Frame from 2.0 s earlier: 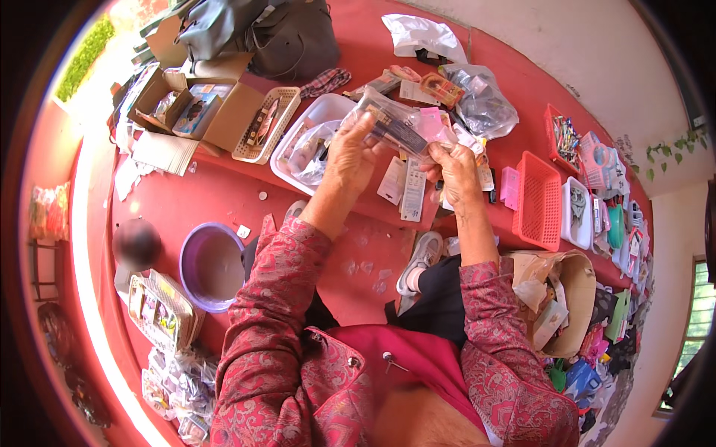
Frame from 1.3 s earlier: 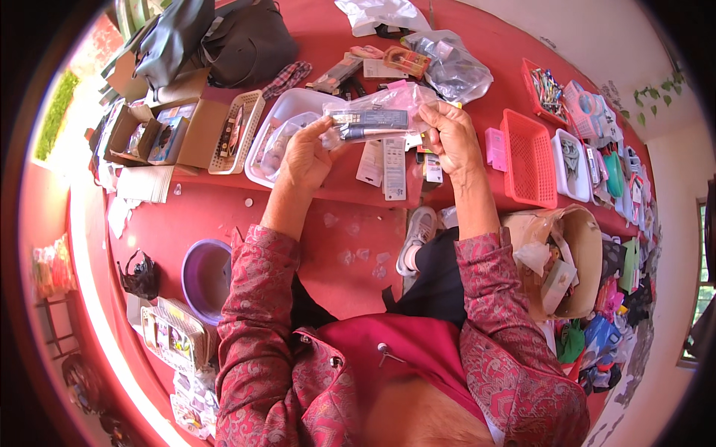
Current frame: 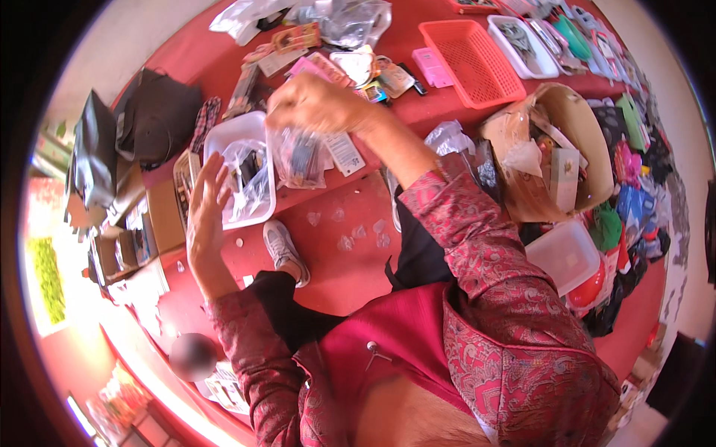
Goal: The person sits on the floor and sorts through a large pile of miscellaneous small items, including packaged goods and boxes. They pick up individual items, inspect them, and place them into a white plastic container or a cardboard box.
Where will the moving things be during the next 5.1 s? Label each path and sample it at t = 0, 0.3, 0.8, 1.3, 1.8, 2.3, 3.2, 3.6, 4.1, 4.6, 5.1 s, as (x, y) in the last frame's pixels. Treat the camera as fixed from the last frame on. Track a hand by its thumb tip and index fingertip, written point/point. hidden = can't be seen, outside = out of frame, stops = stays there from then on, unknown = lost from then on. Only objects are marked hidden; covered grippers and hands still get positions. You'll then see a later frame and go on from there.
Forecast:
clear packet of dark cosmetic boxes: (300, 154) (287, 209) (283, 204) (257, 153) (241, 152) (260, 157) (278, 200) (256, 193) (257, 188) (247, 173) (226, 172)
white wiping cloth: (521, 158) (521, 158) (521, 158) (521, 158) (521, 158) (522, 154) (247, 178) (284, 89) (318, 92) (274, 208) (300, 198)
left hand: (207, 180)/(216, 157) (272, 239)/(276, 192) (288, 234)/(293, 207) (287, 150)/(287, 152) (271, 171)/(266, 154) (247, 167)/(262, 153) (281, 206)/(275, 165) (268, 225)/(246, 154) (265, 212)/(257, 155) (230, 179)/(241, 158) (201, 182)/(210, 150)
right hand: (270, 126)/(274, 125) (249, 179)/(267, 178) (276, 76)/(285, 84) (276, 293)/(252, 296) (267, 327)/(260, 306) (520, 142)/(533, 143) (249, 196)/(233, 187) (279, 90)/(272, 79) (316, 64)/(313, 59) (266, 217)/(260, 217) (252, 176)/(272, 179)

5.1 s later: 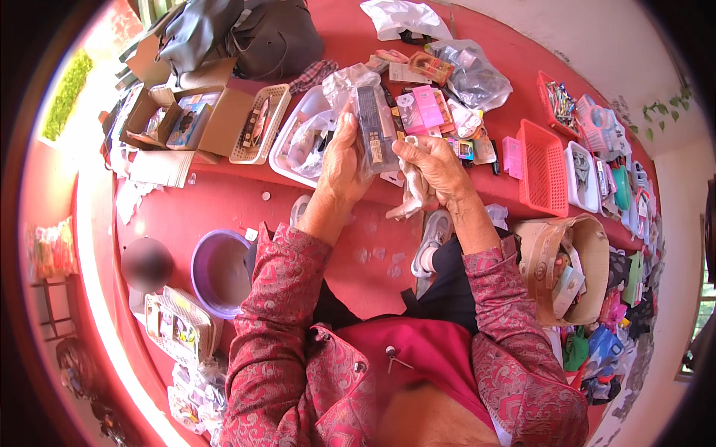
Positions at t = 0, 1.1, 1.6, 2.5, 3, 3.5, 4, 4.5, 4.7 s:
clear packet of dark cosmetic boxes: (373, 123) (373, 122) (375, 116) (400, 192) (419, 189) (422, 150) (412, 157) (375, 130) (375, 131)
white wiping cloth: (413, 188) (410, 160) (420, 183) (398, 135) (464, 183) (455, 171) (480, 139) (475, 162) (424, 159)
left hand: (349, 112)/(371, 96) (375, 124)/(393, 105) (368, 117)/(381, 105) (398, 157)/(414, 160) (410, 165)/(436, 194) (383, 149)/(414, 134) (409, 163)/(413, 145) (362, 136)/(373, 121) (352, 129)/(367, 119)
right hand: (401, 143)/(405, 158) (414, 164)/(403, 141) (408, 154)/(410, 144) (383, 127)/(387, 109) (460, 132)/(441, 143) (467, 126)/(462, 117) (476, 116)/(479, 112) (484, 114)/(475, 122) (442, 114)/(440, 123)

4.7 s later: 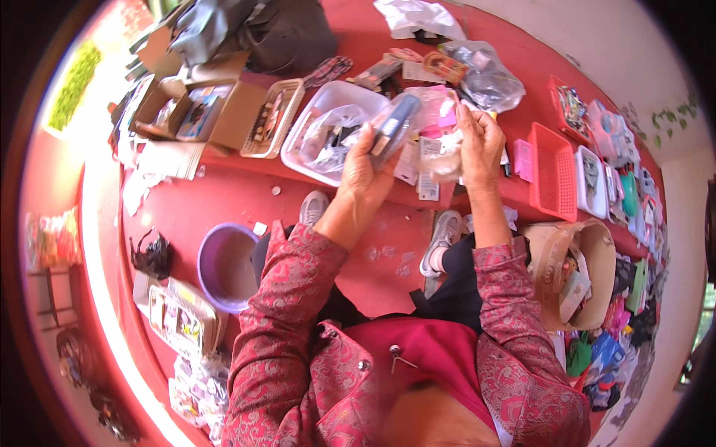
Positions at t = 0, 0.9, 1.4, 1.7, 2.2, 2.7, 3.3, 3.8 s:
clear packet of dark cosmetic boxes: (394, 126) (416, 129) (425, 150) (419, 133) (368, 152) (336, 137) (351, 130) (352, 126)
white wiping cloth: (445, 156) (469, 153) (482, 126) (456, 193) (399, 169) (352, 139) (378, 133) (375, 136)
clear plastic bag of cosmetics: (333, 139) (333, 139) (333, 139) (333, 139) (333, 139) (333, 139) (344, 127) (346, 134)
left hand: (371, 123)/(386, 114) (397, 139)/(401, 120) (402, 151)/(407, 129) (407, 144)/(408, 126) (414, 277)/(411, 269) (410, 278)/(408, 274) (336, 175)/(340, 164) (321, 153)/(320, 155)
right hand: (461, 112)/(459, 122) (472, 110)/(469, 110) (481, 104)/(485, 107) (451, 139)/(442, 143) (374, 132)/(369, 139) (340, 119)/(345, 123) (358, 115)/(365, 118) (359, 115)/(364, 119)

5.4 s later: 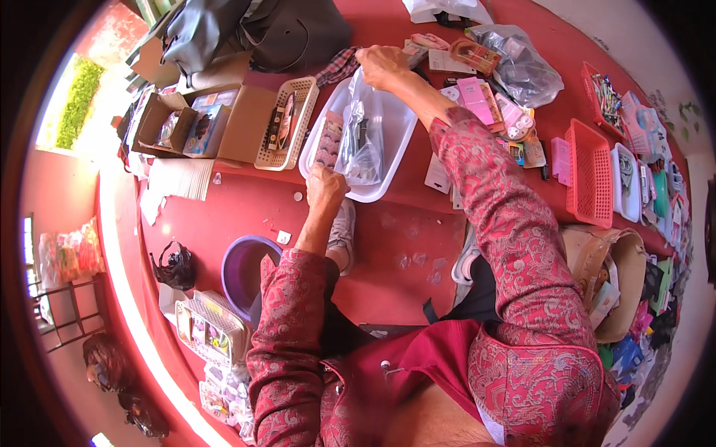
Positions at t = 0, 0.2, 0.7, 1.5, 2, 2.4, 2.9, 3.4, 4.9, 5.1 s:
white wiping cloth: hidden (370, 83) (506, 179) hidden hidden hidden (489, 232) (533, 199) (527, 200) (513, 190)
slim black box: hidden hidden (546, 161) (546, 161) (546, 161) (546, 161) (546, 161) (546, 161) (389, 147) (389, 153)
pink false eyelash pack: (329, 140) (313, 144) (328, 132) stops
left hand: (332, 175)/(332, 176) (321, 177)/(316, 175) (432, 178)/(446, 182) (527, 218)/(518, 164) (458, 171)/(472, 123) (462, 162)/(502, 130) (429, 168)/(455, 137) (442, 229)/(444, 214) (441, 144)/(446, 154) (440, 147)/(445, 157)
right hand: (369, 66)/(369, 65) (372, 56)/(369, 54) (463, 151)/(464, 141) (464, 168)/(464, 168) (437, 204)/(437, 201) (432, 216)/(433, 212) (469, 218)/(476, 220) (538, 178)/(544, 178) (527, 179)/(531, 176) (513, 168)/(520, 167)

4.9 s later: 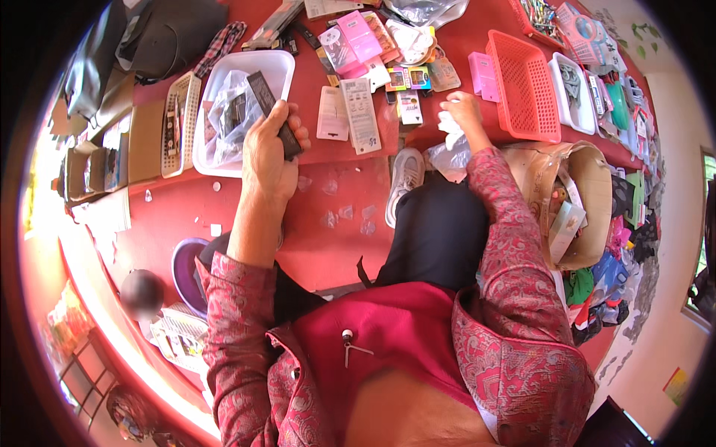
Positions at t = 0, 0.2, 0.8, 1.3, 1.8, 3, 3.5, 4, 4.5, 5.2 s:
white wiping cloth: (450, 126) (431, 119) (475, 126) (343, 164) (289, 109) (343, 130) (378, 24) (357, 136) (319, 170) (309, 135)
slim black box: (273, 114) (276, 119) (290, 108) (307, 88) (368, 125) (290, 131) (304, 132) (265, 120) (293, 126) (278, 120)
slim black and gold box: hidden hidden (466, 72) (292, 82) hidden (308, 147) (321, 142) (276, 121) (306, 140) (293, 123)
left hand: (282, 101)/(293, 109) (283, 104)/(295, 111) (295, 97)/(309, 99) (298, 95)/(312, 85) (365, 158)/(364, 133) (283, 117)/(318, 114) (288, 125)/(321, 120) (234, 117)/(267, 97) (262, 121)/(299, 126) (244, 162)/(240, 156)
right hand: (444, 104)/(450, 100) (424, 96)/(434, 93) (478, 95)/(475, 101) (321, 117)/(332, 122) (295, 87)/(303, 78) (318, 51)/(340, 74) (336, 19)/(357, 24) (322, 60)/(329, 91) (287, 120)/(284, 113) (269, 108)/(276, 107)

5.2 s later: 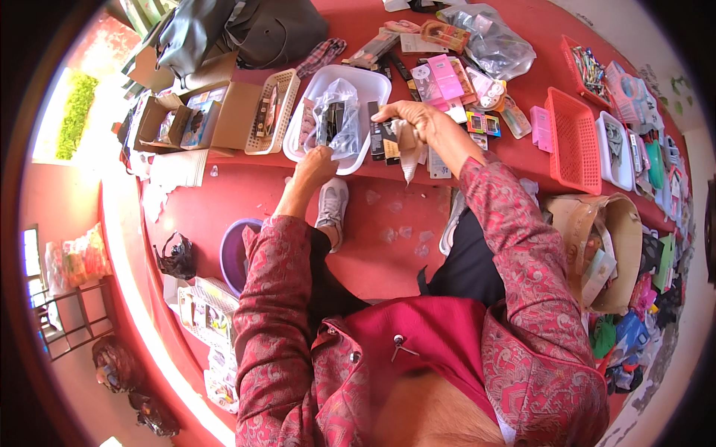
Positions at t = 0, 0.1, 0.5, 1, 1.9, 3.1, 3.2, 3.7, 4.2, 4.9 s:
white wiping cloth: (409, 145) (396, 142) (358, 123) (487, 105) (565, 169) (547, 175) stops
slim black box: (376, 131) (363, 131) (332, 129) (338, 116) (338, 116) (338, 116) (338, 116) hidden hidden hidden
slim black and gold box: (389, 136) (377, 135) (340, 129) (346, 117) (346, 117) (346, 117) (346, 117) hidden hidden hidden
left hand: (334, 159)/(330, 154) (340, 167)/(336, 158) (347, 179)/(343, 167) (352, 162)/(348, 152) (398, 212)/(399, 203) (417, 126)/(414, 110) (408, 127)/(407, 110) (365, 118)/(354, 92) (353, 123)/(337, 100) (358, 127)/(345, 110)
right hand: (375, 117)/(378, 119) (361, 120)/(365, 124) (333, 114)/(335, 119) (475, 68)/(472, 79) (572, 160)/(570, 150) (344, 227)/(350, 186) (331, 255)/(333, 213) (358, 215)/(348, 196) (353, 238)/(340, 215) (360, 240)/(346, 217)

